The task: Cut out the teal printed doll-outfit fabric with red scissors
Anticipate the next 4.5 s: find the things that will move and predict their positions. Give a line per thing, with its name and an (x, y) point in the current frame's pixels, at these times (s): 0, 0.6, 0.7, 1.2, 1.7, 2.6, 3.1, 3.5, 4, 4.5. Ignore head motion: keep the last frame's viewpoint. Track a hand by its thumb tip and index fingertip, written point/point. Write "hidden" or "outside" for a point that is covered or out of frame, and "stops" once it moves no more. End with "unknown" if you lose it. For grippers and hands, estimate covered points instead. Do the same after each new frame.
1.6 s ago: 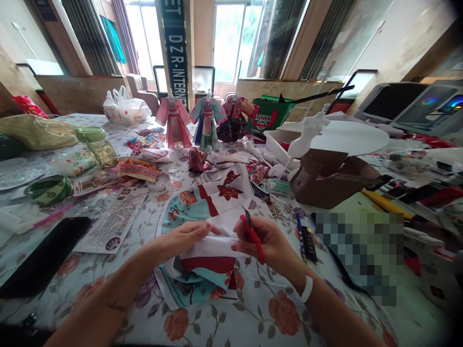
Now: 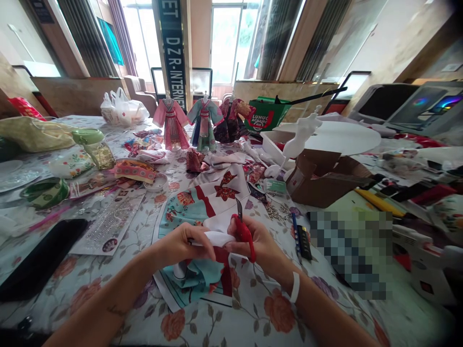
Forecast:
red-handled scissors: (244, 230) (243, 226) (244, 224) (243, 229) (239, 246) (234, 251) stops
left hand: (215, 257)/(211, 262) (203, 253)/(219, 262) (200, 254)/(224, 259) (218, 248)/(225, 247) (202, 219)/(205, 212) (206, 229)/(211, 218) stops
right hand: (225, 246)/(235, 235) (224, 237)/(232, 231) (225, 234)/(234, 229) (223, 227)/(233, 227) (222, 249)/(240, 264) (215, 251)/(234, 270) stops

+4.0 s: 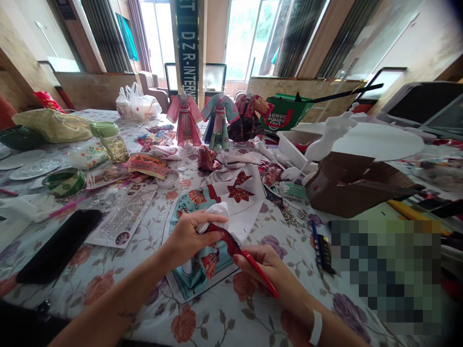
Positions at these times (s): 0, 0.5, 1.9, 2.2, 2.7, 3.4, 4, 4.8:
red-handled scissors: (249, 258) (249, 258) (249, 260) (248, 260) (248, 260) (250, 260) (261, 253) (253, 257)
left hand: (223, 233)/(228, 221) (222, 234)/(227, 221) (225, 238)/(230, 225) (225, 237)/(230, 224) (224, 238)/(229, 224) (220, 225)/(224, 221) (203, 209)/(203, 204) (212, 233)/(213, 229)
right hand: (229, 256)/(252, 276) (230, 255)/(251, 277) (227, 258)/(249, 278) (228, 257)/(249, 277) (229, 254)/(249, 282) (229, 254)/(246, 277) (240, 247)/(261, 271) (234, 249)/(253, 273)

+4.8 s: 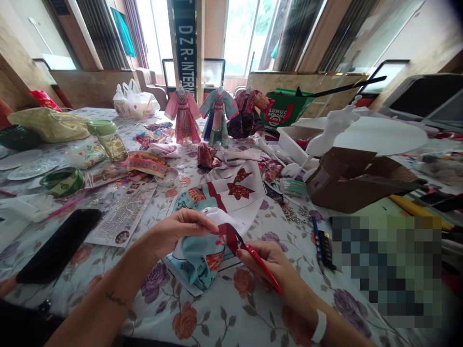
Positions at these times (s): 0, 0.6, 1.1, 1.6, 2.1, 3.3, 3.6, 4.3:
left hand: (212, 231)/(213, 227) (211, 218)/(216, 216) (220, 226)/(221, 220) (221, 229)/(223, 218) (222, 230)/(224, 218) (221, 237)/(226, 223) (222, 236)/(226, 222) (220, 233)/(225, 220)
right hand: (234, 247)/(253, 270) (231, 253)/(252, 275) (229, 257)/(251, 274) (229, 258)/(252, 273) (235, 254)/(252, 278) (230, 262)/(249, 277) (230, 261)/(248, 281) (229, 258)/(249, 278)

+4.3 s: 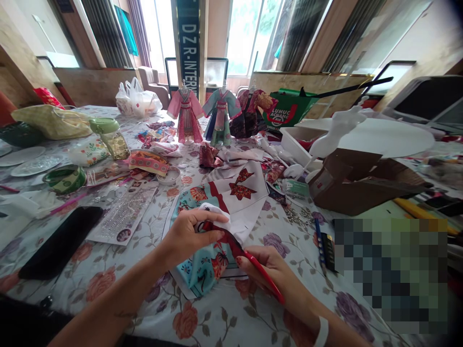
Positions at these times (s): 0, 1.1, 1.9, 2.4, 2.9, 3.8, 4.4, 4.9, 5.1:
left hand: (222, 233)/(228, 221) (225, 239)/(230, 225) (225, 238)/(230, 224) (221, 230)/(224, 220) (225, 228)/(219, 225) (226, 231)/(226, 219) stops
right hand: (231, 259)/(251, 279) (231, 263)/(254, 278) (232, 259)/(248, 281) (239, 251)/(260, 276) (235, 251)/(252, 276) (235, 253)/(253, 276) stops

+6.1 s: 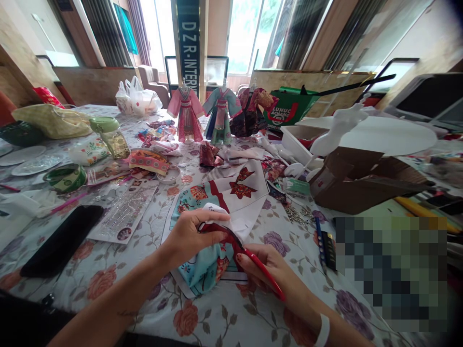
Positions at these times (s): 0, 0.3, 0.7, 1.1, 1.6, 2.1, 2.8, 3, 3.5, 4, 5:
left hand: (227, 234)/(230, 219) (227, 236)/(231, 220) (227, 236)/(231, 220) (226, 235)/(230, 219) (225, 232)/(230, 219) (228, 237)/(234, 222) (228, 238)/(234, 224) (227, 238)/(235, 223) (228, 238)/(234, 223) (227, 235)/(232, 221) (224, 245)/(233, 228)
right hand: (235, 252)/(254, 275) (233, 256)/(254, 275) (232, 257)/(255, 275) (231, 255)/(249, 276) (232, 255)/(253, 276) (232, 258)/(254, 275) (230, 260)/(252, 275) (231, 258)/(254, 274) (230, 260)/(254, 274) (231, 254)/(254, 275) (232, 268)/(246, 282)

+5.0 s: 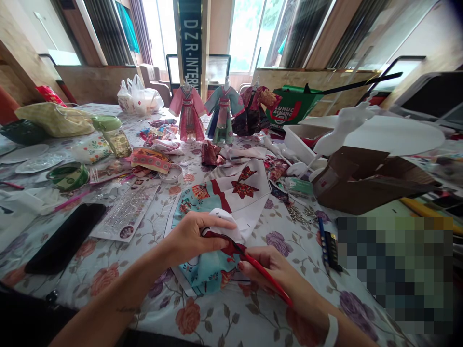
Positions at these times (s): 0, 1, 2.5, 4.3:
red-handled scissors: (255, 263) (254, 264) (273, 248) (262, 248)
teal printed doll-outfit fabric: (217, 235) (217, 236) (219, 230) (219, 214)
left hand: (227, 244)/(236, 227) (228, 244)/(236, 228) (223, 231)/(231, 203) (209, 187)/(213, 177)
right hand: (235, 268)/(249, 282) (234, 265)/(254, 281) (265, 239)/(283, 276) (249, 238)/(270, 256)

